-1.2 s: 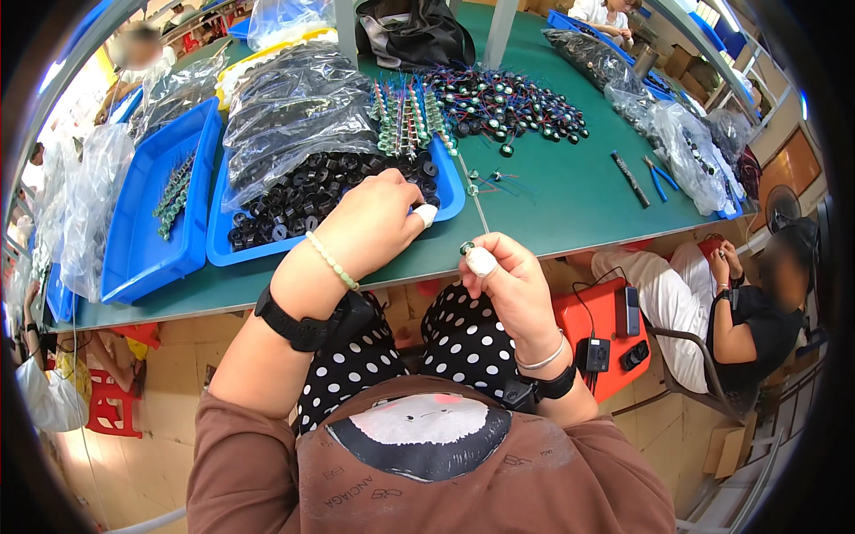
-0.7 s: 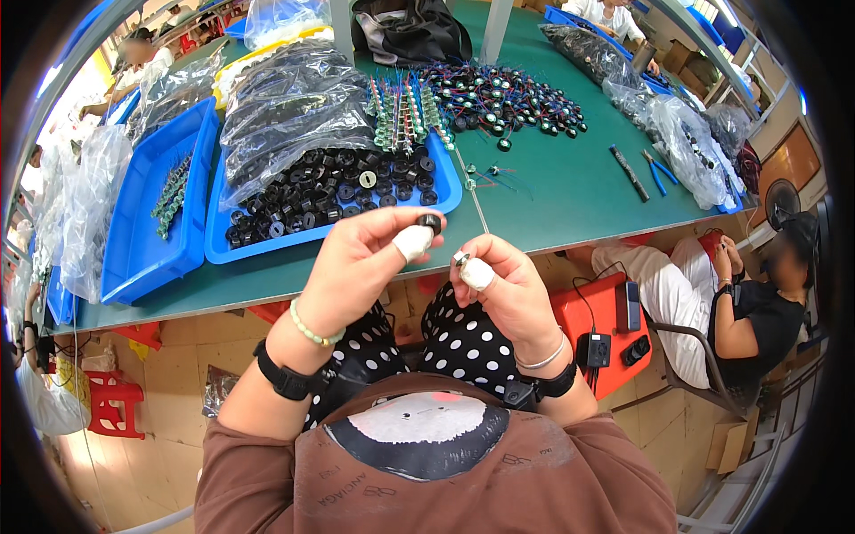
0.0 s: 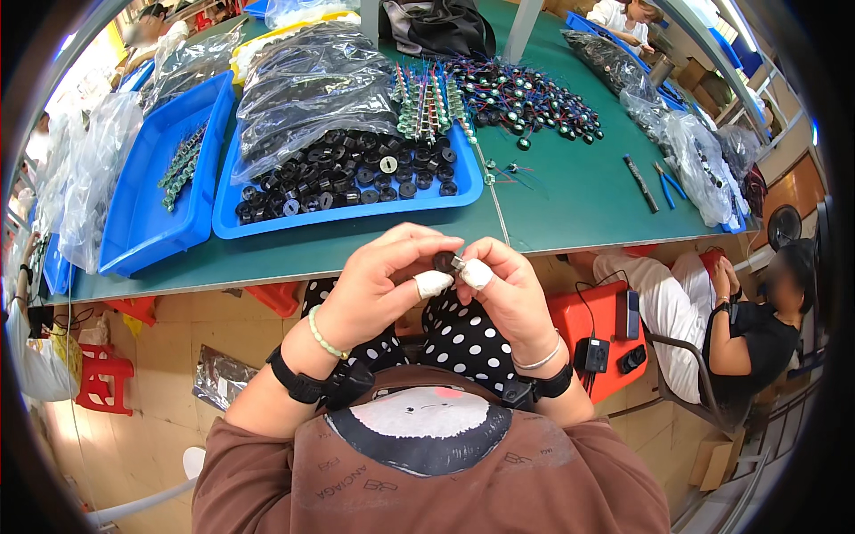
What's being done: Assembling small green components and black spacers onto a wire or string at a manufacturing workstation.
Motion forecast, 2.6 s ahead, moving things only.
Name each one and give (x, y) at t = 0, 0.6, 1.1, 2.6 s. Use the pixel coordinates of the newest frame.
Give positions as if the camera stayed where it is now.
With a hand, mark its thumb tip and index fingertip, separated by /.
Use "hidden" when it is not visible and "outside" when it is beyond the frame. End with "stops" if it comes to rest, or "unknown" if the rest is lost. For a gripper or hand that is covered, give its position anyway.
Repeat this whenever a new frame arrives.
black round plastic spacer: (444, 262) (444, 264) (445, 263) (442, 241)
small green wired component: (457, 263) (453, 265) (452, 266) (445, 241)
left hand: (441, 277)/(455, 242) (437, 280)/(453, 249) (435, 280)/(454, 249) (432, 254)/(445, 226)
right hand: (467, 268)/(463, 266) (463, 270)/(459, 273) (460, 269)/(457, 275) (476, 241)/(459, 246)

